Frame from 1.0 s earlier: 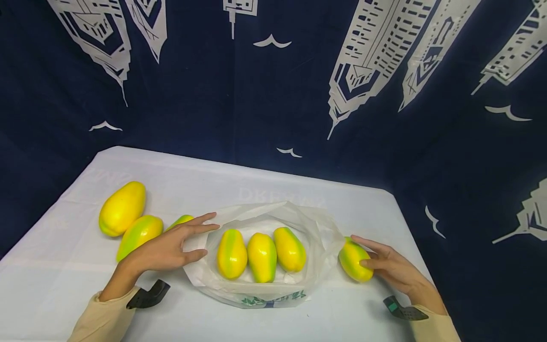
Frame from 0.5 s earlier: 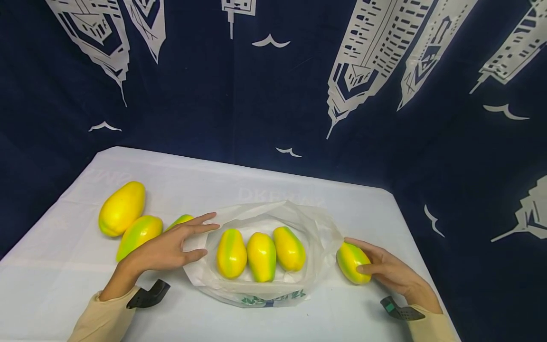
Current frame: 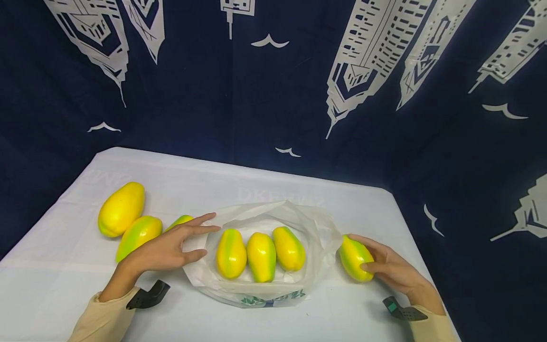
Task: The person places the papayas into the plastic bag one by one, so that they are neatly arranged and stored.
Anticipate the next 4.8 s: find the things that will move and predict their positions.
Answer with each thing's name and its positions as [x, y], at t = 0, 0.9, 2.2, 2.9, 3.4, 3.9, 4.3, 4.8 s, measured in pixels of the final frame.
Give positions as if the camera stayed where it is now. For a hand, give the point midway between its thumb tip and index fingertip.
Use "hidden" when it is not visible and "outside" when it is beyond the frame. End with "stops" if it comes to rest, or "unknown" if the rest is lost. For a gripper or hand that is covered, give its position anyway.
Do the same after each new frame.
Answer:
small yellow-green papaya: [356, 259] [366, 236] [346, 206] [301, 211] [272, 219] [265, 225] stops
right hand: [360, 251] [368, 230] [346, 204] [300, 214] [277, 225] [270, 229] [270, 224] [270, 224]

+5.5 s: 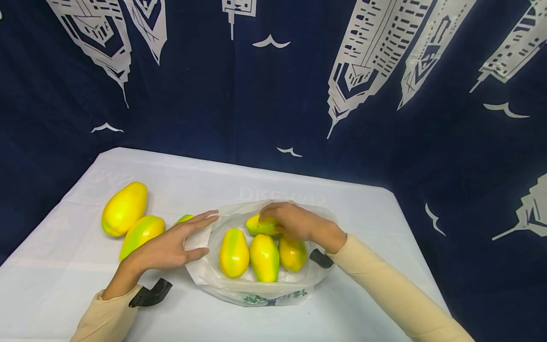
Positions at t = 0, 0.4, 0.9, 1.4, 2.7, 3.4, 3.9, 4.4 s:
right hand: [273, 225] [275, 226] [291, 212] [325, 206] [333, 228] stops

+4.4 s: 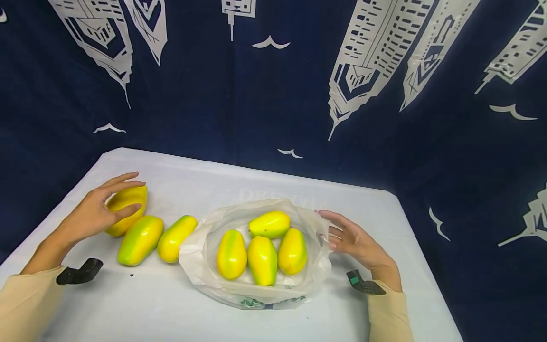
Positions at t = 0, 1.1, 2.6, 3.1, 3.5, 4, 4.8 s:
large yellow papaya: [127, 209] [126, 209] [138, 199] [161, 195] [184, 192] [219, 203] [250, 224]
left hand: [148, 196] [141, 198] [152, 191] [175, 192] [198, 191] [229, 208] [259, 233]

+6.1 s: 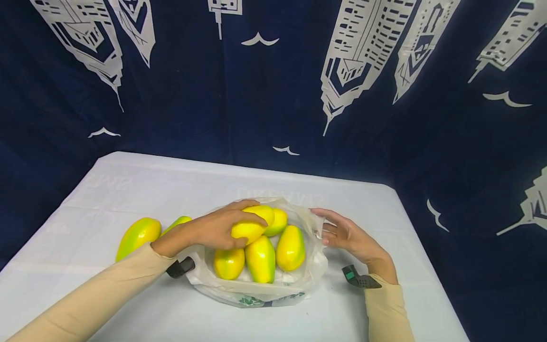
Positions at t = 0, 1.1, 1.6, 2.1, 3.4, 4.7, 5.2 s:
large yellow papaya: [248, 225] [252, 226] [249, 224] [245, 226] [233, 224] stops
left hand: [262, 234] [262, 235] [258, 232] [253, 234] [237, 214] [167, 221] [153, 237]

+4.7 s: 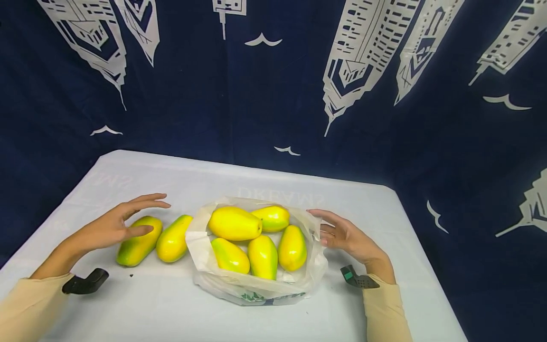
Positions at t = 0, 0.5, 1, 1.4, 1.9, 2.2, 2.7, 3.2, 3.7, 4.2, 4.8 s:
green-striped yellow papaya: [139, 242] [139, 242] [142, 240] [144, 238] [152, 226] [164, 217] [185, 205] [215, 202] [249, 220] [272, 227] [278, 231]
left hand: [169, 219] [155, 235] [158, 235] [159, 232] [166, 220] [177, 213] [197, 202] [226, 200] [267, 218] [290, 224] [295, 227]

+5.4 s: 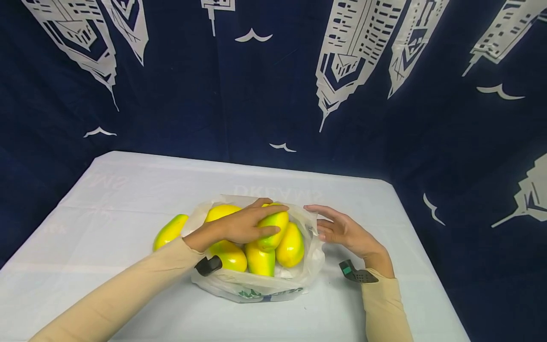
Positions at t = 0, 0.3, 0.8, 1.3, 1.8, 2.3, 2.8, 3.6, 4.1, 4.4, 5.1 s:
yellow papaya with green tip: [170, 231] [170, 231] [170, 231] [170, 231] [170, 231] [170, 231] [153, 240] [152, 240] [143, 204] [148, 203] [201, 224]
left hand: [289, 219] [288, 218] [270, 205] [222, 188] [182, 206] [171, 230] [176, 235] [174, 230] [160, 201] [167, 198] [222, 222]

